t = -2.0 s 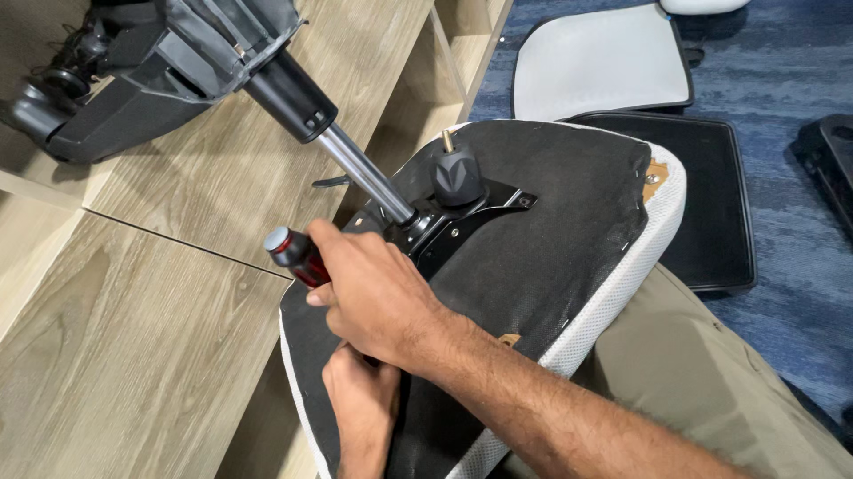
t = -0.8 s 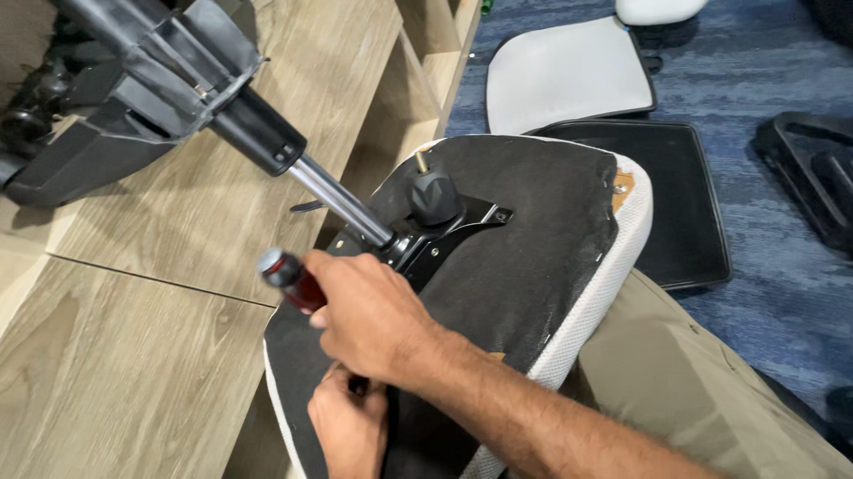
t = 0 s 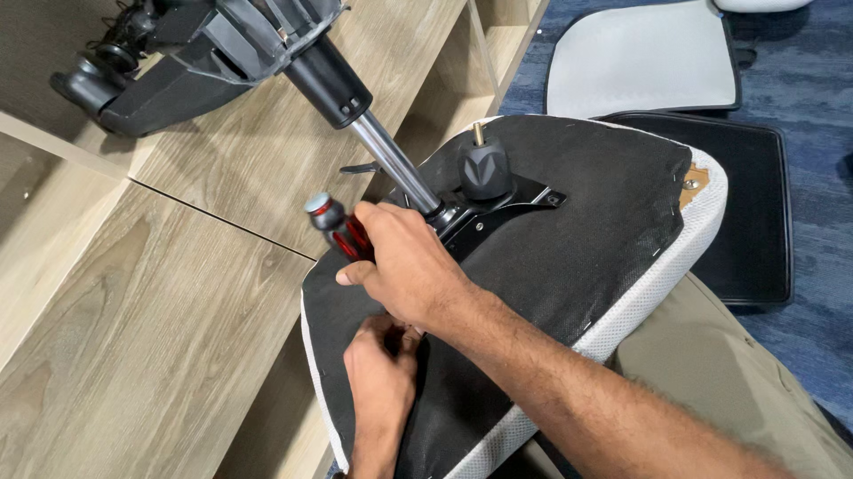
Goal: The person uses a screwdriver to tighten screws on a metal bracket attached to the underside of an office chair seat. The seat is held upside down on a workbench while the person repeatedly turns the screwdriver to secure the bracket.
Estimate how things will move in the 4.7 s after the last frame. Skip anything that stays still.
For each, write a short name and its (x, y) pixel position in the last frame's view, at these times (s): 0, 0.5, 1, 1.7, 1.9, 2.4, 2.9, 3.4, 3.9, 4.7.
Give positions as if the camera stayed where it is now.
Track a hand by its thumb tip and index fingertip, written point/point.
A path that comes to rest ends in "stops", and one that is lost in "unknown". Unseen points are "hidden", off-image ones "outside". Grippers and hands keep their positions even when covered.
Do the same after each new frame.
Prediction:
right hand: (344, 272)/(366, 250) (335, 276)/(350, 247) (350, 267)/(366, 241) (339, 269)/(358, 238) (357, 268)/(367, 244) (365, 265)/(366, 241) (356, 266)/(369, 244) (363, 272)/(367, 252) (347, 282)/(362, 255) (350, 272)/(364, 248)

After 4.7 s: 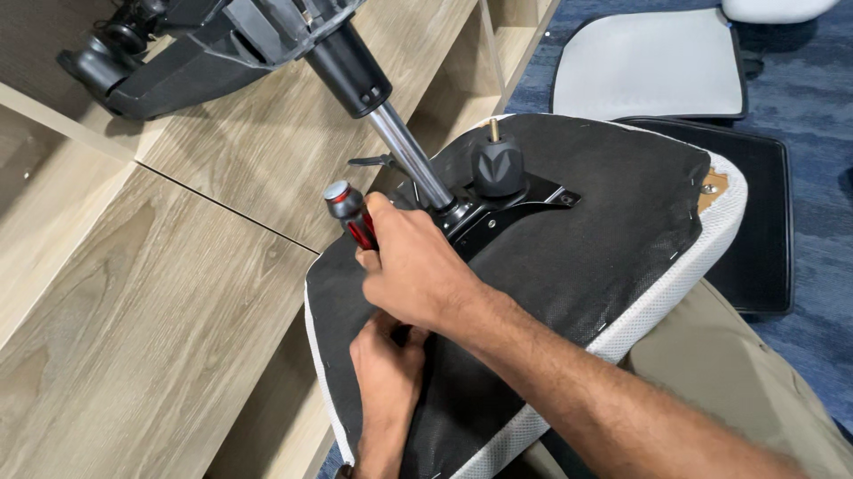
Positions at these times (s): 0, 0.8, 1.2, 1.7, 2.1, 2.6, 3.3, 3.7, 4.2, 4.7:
red and black screwdriver: (357, 224) (360, 226) (363, 226) (361, 222) (376, 227) (391, 230) (374, 233) (374, 231) (379, 225) (370, 234)
left hand: (423, 322)/(409, 311) (421, 327)/(410, 323) (422, 325)/(411, 319) (420, 328)/(408, 326) (422, 334)/(410, 316) (433, 328)/(406, 322) (425, 338)/(405, 326) (413, 340)/(395, 336) (425, 339)/(407, 330) (420, 339)/(406, 326)
right hand: (362, 260)/(377, 236) (368, 257)/(376, 242) (373, 257)/(379, 242) (369, 260)/(383, 234) (380, 265)/(393, 239) (377, 266)/(395, 236) (388, 276)/(396, 248) (393, 283)/(397, 248) (386, 266)/(401, 241) (364, 269)/(384, 232)

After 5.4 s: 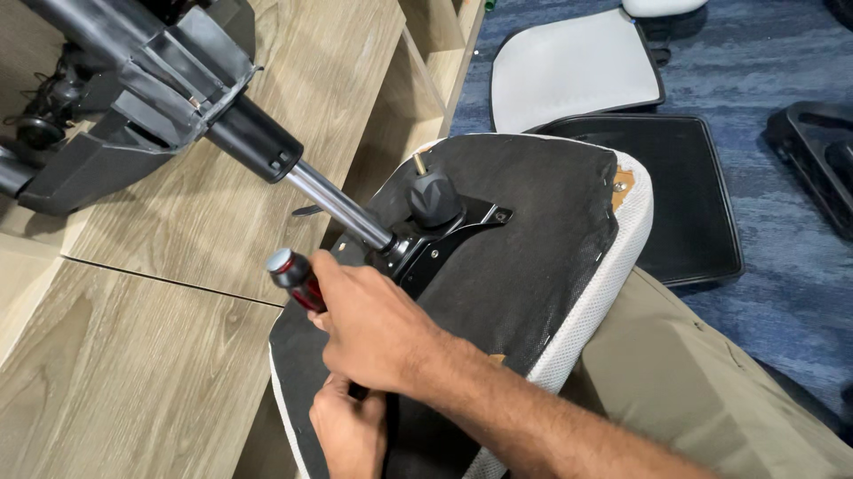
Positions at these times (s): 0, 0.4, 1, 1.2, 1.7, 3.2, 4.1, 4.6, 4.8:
red and black screwdriver: (304, 287) (293, 297) (291, 303) (291, 303) (298, 291) (293, 308) (298, 295) (290, 311) (297, 293)
right hand: (316, 326)/(326, 301) (313, 336)/(315, 307) (291, 339)/(299, 302) (311, 338)/(315, 310) (319, 330)/(329, 305) (296, 342)/(298, 300) (301, 334)/(309, 290) (307, 343)/(315, 316) (322, 336)/(324, 303)

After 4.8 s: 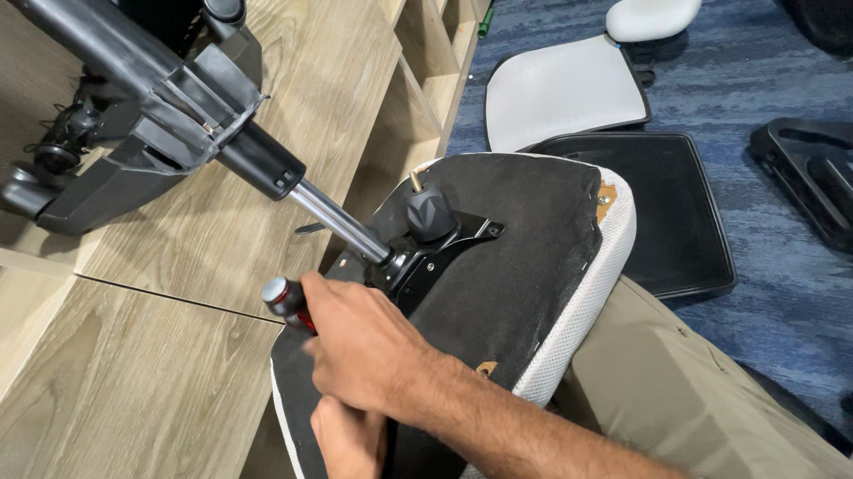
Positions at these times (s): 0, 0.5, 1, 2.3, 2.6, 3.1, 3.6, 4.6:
red and black screwdriver: (297, 310) (290, 321) (287, 329) (291, 328) (297, 318) (293, 324) (291, 325) (294, 300)
right hand: (321, 351)/(323, 319) (294, 361)/(308, 326) (296, 358)/(299, 321) (299, 357)/(300, 318) (315, 353)/(309, 306) (323, 346)/(306, 310) (314, 349)/(299, 311) (321, 338)/(316, 304)

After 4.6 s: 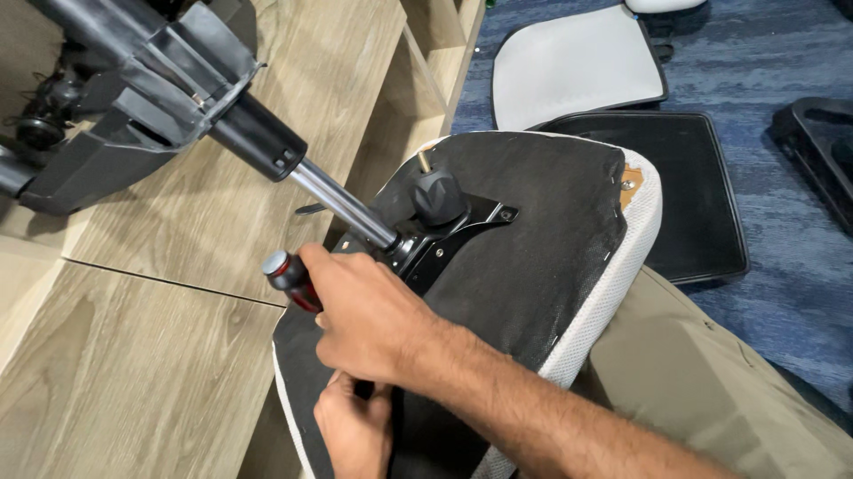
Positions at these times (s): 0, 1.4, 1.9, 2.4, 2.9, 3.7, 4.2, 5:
red and black screwdriver: (300, 286) (310, 289) (297, 299) (295, 298) (291, 311) (302, 296) (294, 311) (314, 292)
left hand: (387, 374)/(373, 369) (384, 379)/(365, 365) (382, 377)/(364, 348) (375, 361)/(356, 340) (374, 362)/(355, 337) (372, 368)/(353, 341) (369, 361)/(354, 338) (385, 376)/(366, 363)
right hand: (330, 326)/(323, 290) (332, 332)/(335, 297) (323, 335)/(316, 305) (287, 326)/(295, 287) (322, 331)/(305, 300) (326, 340)/(325, 300) (307, 335)/(303, 302) (344, 332)/(335, 293)

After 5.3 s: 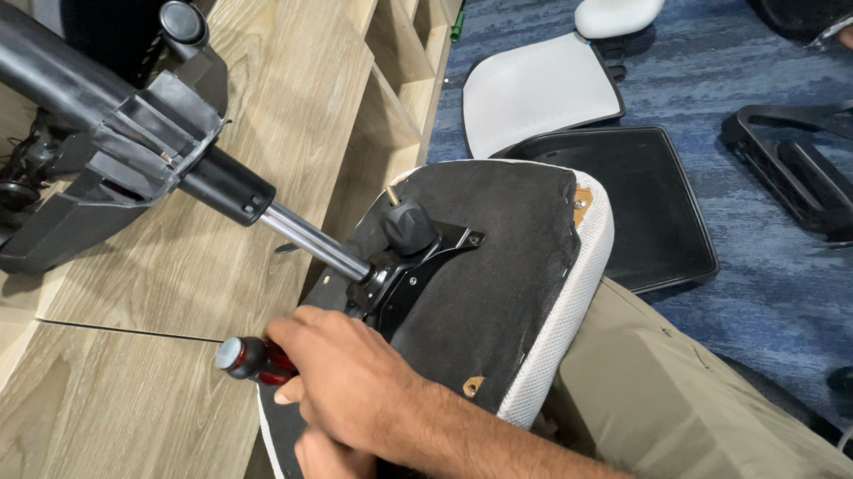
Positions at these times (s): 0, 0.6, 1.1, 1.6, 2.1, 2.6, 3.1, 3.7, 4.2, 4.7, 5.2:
red and black screwdriver: (264, 363) (270, 344) (259, 370) (265, 352) (265, 353) (271, 352) (265, 361) (259, 350) (250, 353) (247, 353) (256, 343)
left hand: (368, 401)/(351, 384) (361, 409)/(335, 391) (353, 399)/(333, 377) (362, 420)/(347, 407) (359, 406)/(338, 394) (366, 412)/(341, 388) (363, 387)/(340, 370) (368, 405)/(345, 392) (354, 412)/(345, 409) (349, 412)/(340, 397) (357, 408)/(342, 406)
right hand: (291, 383)/(285, 355) (295, 381)/(295, 347) (302, 404)/(281, 373) (291, 387)/(287, 351) (295, 387)/(282, 352) (311, 392)/(294, 355) (301, 389)/(282, 353) (279, 393)/(281, 347) (260, 388)/(253, 338) (253, 383)/(247, 330) (286, 380)/(277, 345)

